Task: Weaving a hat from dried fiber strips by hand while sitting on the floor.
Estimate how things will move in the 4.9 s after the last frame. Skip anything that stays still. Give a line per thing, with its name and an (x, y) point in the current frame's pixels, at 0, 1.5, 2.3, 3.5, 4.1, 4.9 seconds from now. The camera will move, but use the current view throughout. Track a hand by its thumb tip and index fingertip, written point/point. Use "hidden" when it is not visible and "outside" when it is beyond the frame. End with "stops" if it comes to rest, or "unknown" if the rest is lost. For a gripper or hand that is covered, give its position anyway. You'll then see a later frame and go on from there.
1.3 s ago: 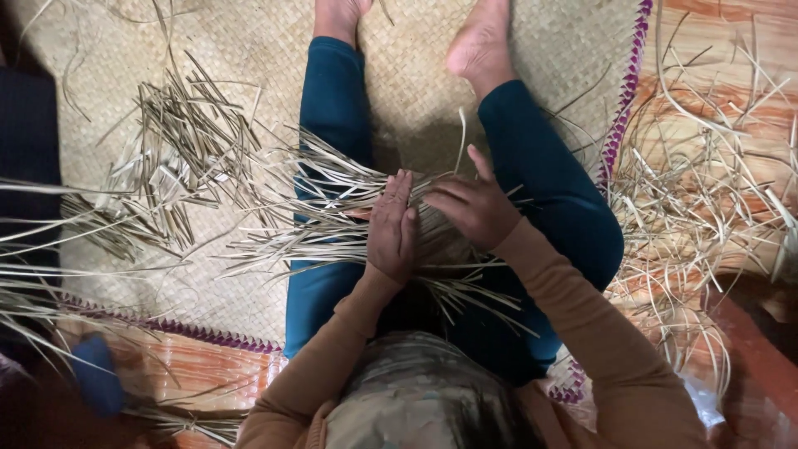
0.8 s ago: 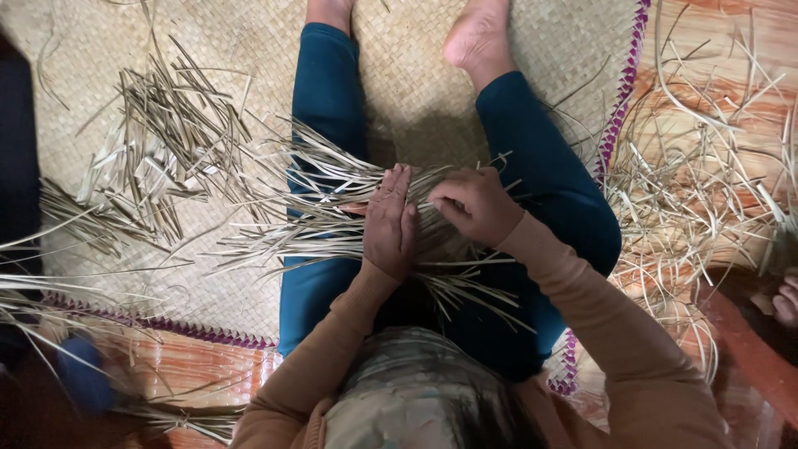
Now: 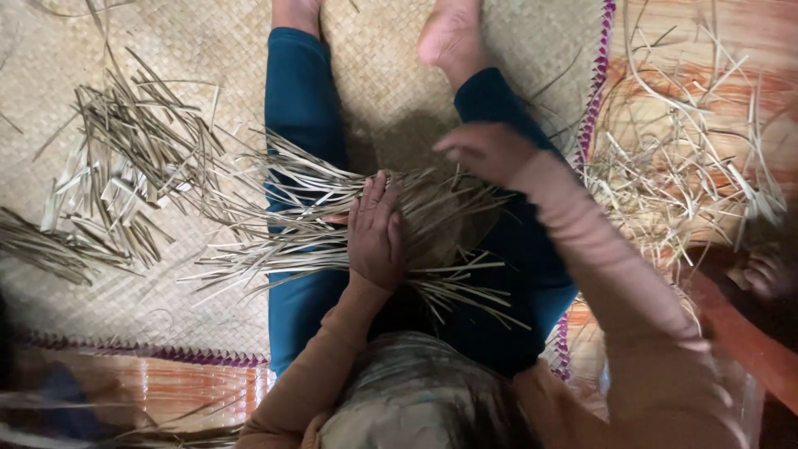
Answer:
right hand: (449, 156)/(440, 148) (447, 204)/(448, 191) (478, 171)/(483, 181) (420, 217)/(425, 209) (514, 154)/(513, 151) (449, 169)/(449, 171)

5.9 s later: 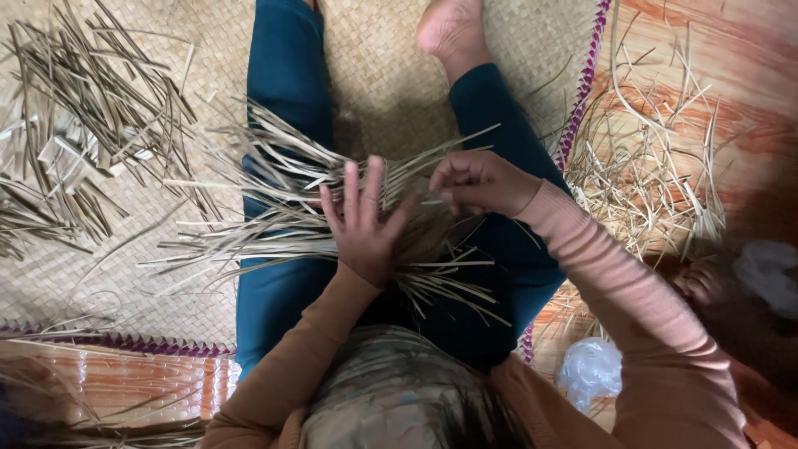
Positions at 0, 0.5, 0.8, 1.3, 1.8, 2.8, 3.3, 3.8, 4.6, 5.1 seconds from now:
partly woven straw hat: (397, 215) (407, 218) (408, 215) (413, 214) (412, 218) (410, 214) (411, 215) (410, 213) (422, 211) (400, 212)
left hand: (410, 199)/(418, 187) (422, 198)/(420, 185) (419, 198)/(422, 173) (414, 203)/(421, 166) (419, 196)/(411, 175) (428, 199)/(424, 186) (427, 192)/(412, 191) (437, 201)/(424, 188) (431, 197)/(429, 186) (426, 204)/(439, 178)
right hand: (444, 196)/(437, 191) (434, 177)/(450, 178) (436, 168)/(439, 176) (599, 106)/(591, 109) (445, 191)/(432, 178) (508, 175)/(500, 167) (465, 182)/(465, 180) (455, 198)/(455, 198) (457, 191)/(448, 183) (682, 219)/(683, 219)

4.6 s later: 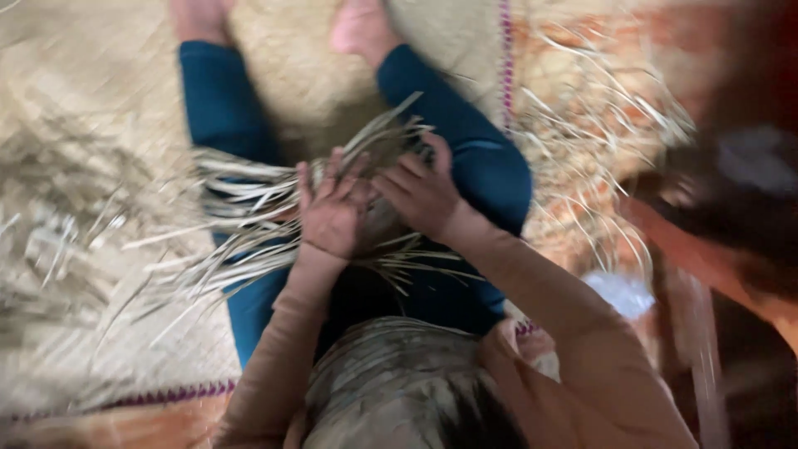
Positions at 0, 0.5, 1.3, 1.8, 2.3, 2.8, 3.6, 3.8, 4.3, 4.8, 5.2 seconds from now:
partly woven straw hat: (364, 210) (350, 216) (347, 249) (309, 241) (336, 196) (308, 231) (318, 202) (314, 206) (323, 223) (325, 217) (331, 209)
small dark bottle with white cap: hidden hidden (484, 189) (494, 172) stops
left hand: (372, 194)/(369, 184) (373, 202)/(378, 174) (369, 240)/(360, 223) (252, 231)/(259, 189) (329, 193)/(308, 156) (242, 245)/(235, 215) (322, 244)/(314, 245) (304, 242)/(299, 244) (356, 237)/(339, 204) (351, 236)/(333, 201) (339, 230)/(322, 193)
right hand: (384, 182)/(376, 177) (616, 142)/(618, 142) (473, 192)/(497, 174) (492, 214)/(535, 202) (331, 171)/(327, 133) (406, 156)/(404, 135) (474, 174)/(473, 176) (426, 214)/(426, 207) (342, 258)/(325, 211) (339, 244)/(326, 201) (334, 242)/(321, 190)

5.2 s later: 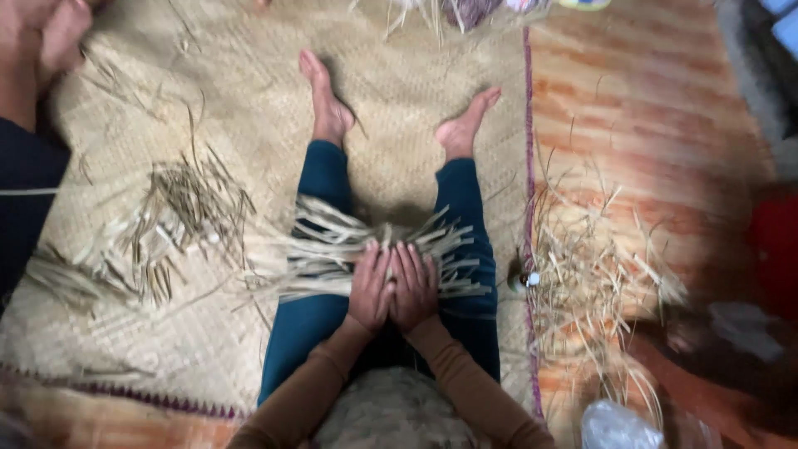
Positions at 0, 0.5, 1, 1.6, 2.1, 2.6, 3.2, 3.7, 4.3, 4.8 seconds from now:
left hand: (392, 285)/(390, 253) (366, 247)/(351, 245) (354, 248)/(348, 266) (357, 247)/(347, 263) (378, 290)/(377, 279) (378, 290)/(373, 283) (383, 294)/(385, 271) (380, 291)/(384, 265) (383, 295)/(383, 282) (390, 295)/(391, 284)
right hand: (389, 286)/(391, 249) (438, 268)/(446, 246) (418, 253)/(431, 242) (416, 246)/(425, 236) (442, 273)/(452, 249) (405, 287)/(401, 275) (424, 276)/(424, 258) (416, 283)/(412, 268) (401, 297)/(402, 282) (453, 284)/(481, 258)

